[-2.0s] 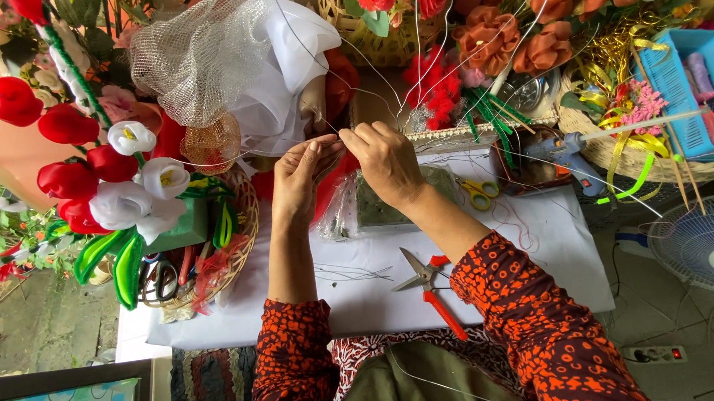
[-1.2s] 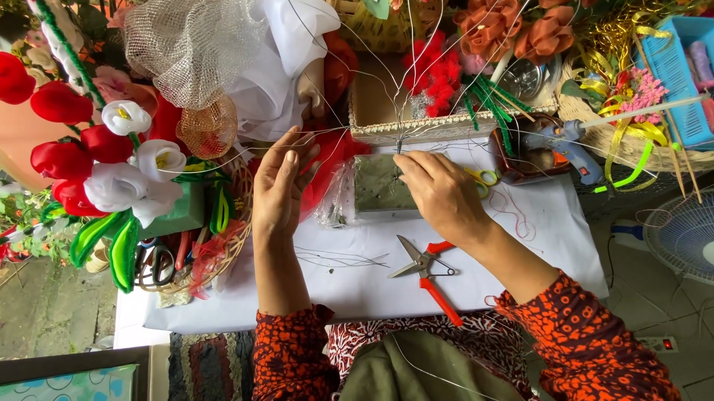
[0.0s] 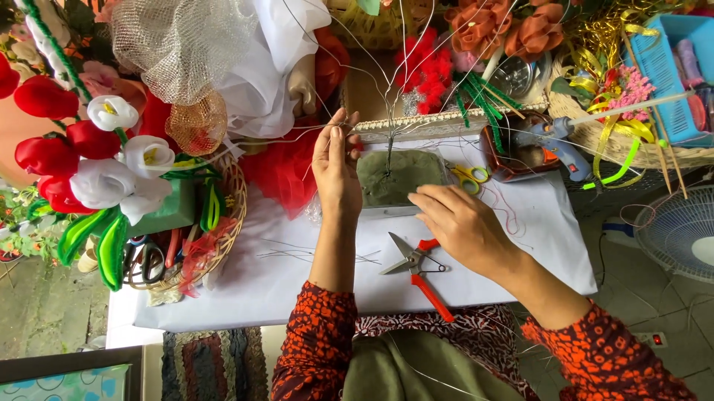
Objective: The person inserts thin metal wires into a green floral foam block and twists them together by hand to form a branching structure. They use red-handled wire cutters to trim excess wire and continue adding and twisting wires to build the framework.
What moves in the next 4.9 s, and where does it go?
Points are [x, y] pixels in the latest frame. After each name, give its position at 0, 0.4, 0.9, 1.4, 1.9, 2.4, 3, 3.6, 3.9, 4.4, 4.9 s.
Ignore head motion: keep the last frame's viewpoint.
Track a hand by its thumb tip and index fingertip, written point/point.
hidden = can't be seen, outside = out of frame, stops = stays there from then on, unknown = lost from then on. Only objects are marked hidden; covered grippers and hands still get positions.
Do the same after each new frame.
left hand: [335, 129]/[339, 111] [332, 131]/[342, 126] [336, 135]/[343, 137] [342, 125]/[343, 116] [342, 123]/[359, 116] [343, 124]/[359, 118] [344, 123]/[356, 108] [338, 133]/[342, 113] [323, 156]/[317, 134] [301, 177]/[299, 156] [351, 187]/[354, 180]
right hand: [419, 212]/[414, 197] [329, 130]/[326, 103] [318, 121]/[319, 112] [382, 121]/[394, 88] [381, 116]/[379, 88] [384, 120]/[377, 96] [383, 118]/[377, 89] [389, 121]/[384, 95] [395, 143]/[391, 123] [427, 240]/[423, 229] [446, 241]/[442, 230]

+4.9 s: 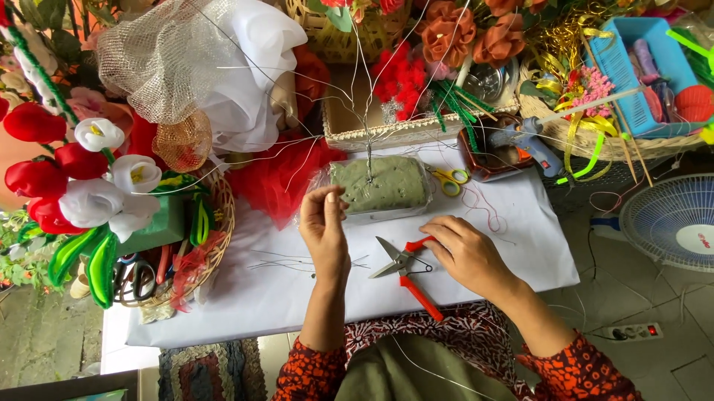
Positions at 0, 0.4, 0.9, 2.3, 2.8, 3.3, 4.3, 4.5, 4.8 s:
left hand: [331, 194]/[334, 187] [369, 139]/[339, 112] [365, 132]/[352, 109] [329, 283]/[338, 266] [332, 278]/[338, 264] [334, 275]/[333, 262] [334, 273]/[334, 259] [357, 267]/[357, 252] [397, 235]/[401, 218]
right hand: [427, 241]/[422, 231] [398, 188]/[391, 171] [384, 172]/[377, 160] [429, 300]/[421, 249] [426, 310]/[423, 245] [431, 319]/[423, 249] [460, 248]/[462, 217] [479, 231]/[480, 210] [482, 222]/[481, 201]

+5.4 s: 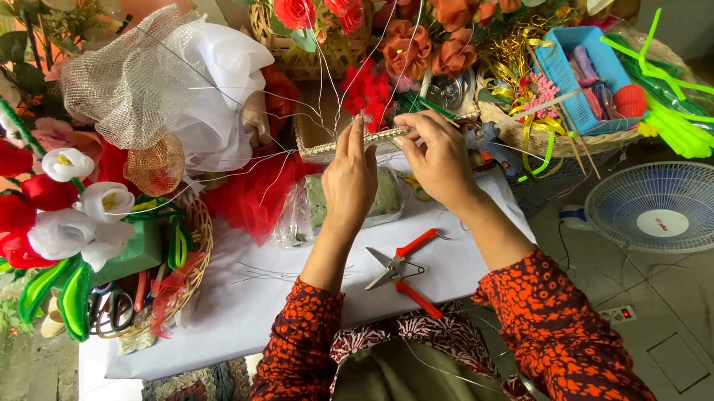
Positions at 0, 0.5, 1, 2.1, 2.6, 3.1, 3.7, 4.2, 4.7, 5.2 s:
left hand: [373, 149]/[360, 118] [362, 148]/[360, 130] [364, 151]/[368, 133] [364, 146]/[366, 131] [366, 150]/[367, 133] [364, 147]/[365, 134] [365, 147]/[367, 134] [363, 146]/[361, 126] [369, 152]/[362, 127] [355, 132]/[378, 127]
right hand: [401, 135]/[397, 120] [381, 124]/[378, 125] [394, 118]/[387, 125] [382, 123]/[383, 114] [365, 106]/[365, 116] [365, 110]/[362, 113] [397, 108]/[393, 101] [440, 143]/[435, 126] [437, 196]/[432, 185] [397, 156]/[395, 138]

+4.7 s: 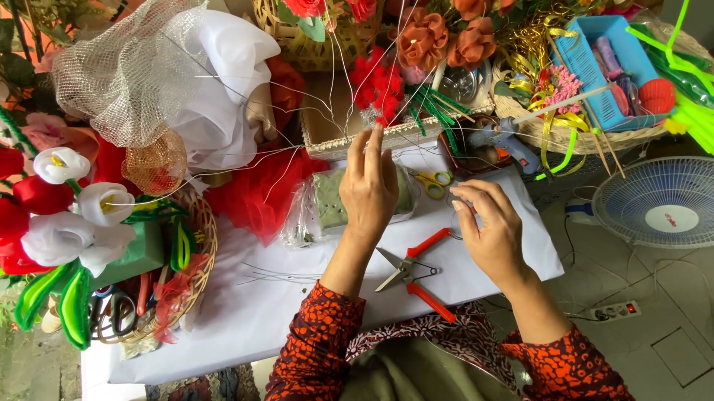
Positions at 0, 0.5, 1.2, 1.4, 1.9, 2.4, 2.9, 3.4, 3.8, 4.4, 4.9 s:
red-handled wire cutters: [411, 271] [411, 271] [411, 271] [411, 271] [411, 271] [411, 271] [411, 271] [413, 280] [372, 240] [287, 203] [271, 196]
left hand: [385, 152]/[379, 126] [370, 131]/[393, 125] [373, 129]/[389, 117] [370, 128]/[390, 119] [357, 208]/[366, 191] [247, 239]/[244, 220] [236, 219]/[224, 199] [180, 191]/[173, 171] [177, 188]/[185, 173] stops
right hand: [459, 199]/[454, 189] [415, 156]/[413, 138] [417, 151]/[401, 141] [415, 151]/[403, 138] [419, 169]/[417, 147] [417, 296]/[419, 261] [424, 322]/[421, 247] [431, 304]/[429, 264] [387, 275]/[376, 265] [292, 226]/[297, 226] [276, 227]/[279, 217]

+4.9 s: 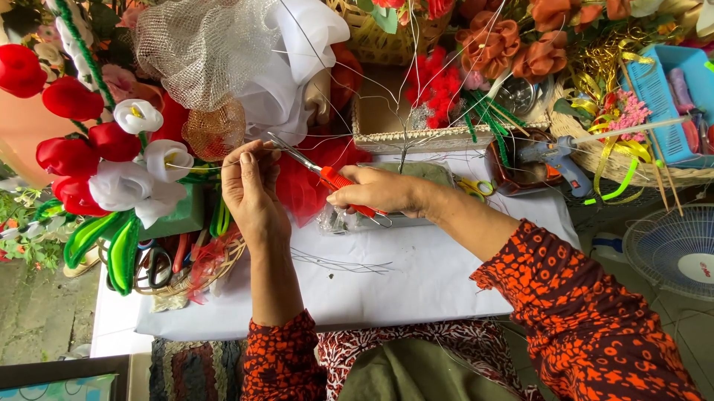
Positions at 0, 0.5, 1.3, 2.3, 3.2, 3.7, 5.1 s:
red-handled wire cutters: [327, 175] [330, 175] [331, 179] [329, 177] [330, 178] [330, 179] [440, 251]
left hand: [243, 156]/[254, 144] [243, 168]/[257, 154] [246, 180]/[259, 168] [243, 179]/[259, 168] [247, 181]/[261, 169] [248, 179]/[263, 169] [391, 247]/[404, 248]
right hand: [328, 205]/[328, 197] [329, 204]/[334, 194] [341, 211]/[344, 197] [336, 208]/[340, 196] [345, 212]/[341, 201] [340, 214]/[335, 207] [433, 259]/[436, 227]

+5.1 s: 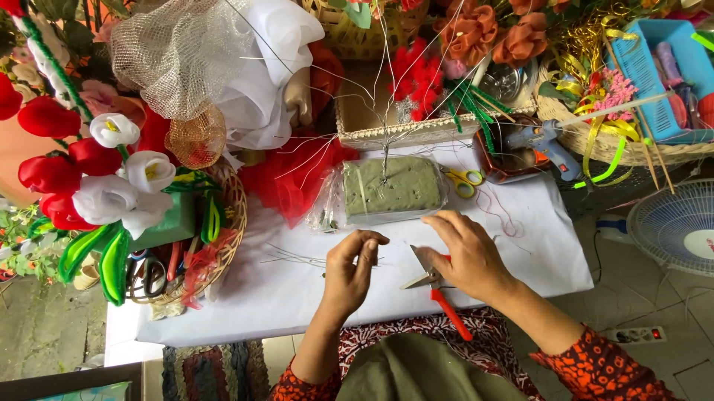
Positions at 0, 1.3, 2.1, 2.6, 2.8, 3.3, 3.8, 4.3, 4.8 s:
branching thin wire framework: [386, 127] [381, 124] [372, 116] stops
left hand: [373, 240]/[387, 241] [319, 144]/[326, 129] [322, 139]/[325, 125] [321, 138]/[320, 122] [322, 140]/[323, 126] [317, 134]/[322, 131] stops
right hand: [420, 250]/[421, 218] [431, 286]/[419, 256] [325, 132]/[322, 122] [323, 115]/[329, 120] [319, 117]/[324, 119] [319, 117]/[324, 124] [318, 118]/[321, 121] [319, 119]/[328, 128] [323, 117]/[331, 129]

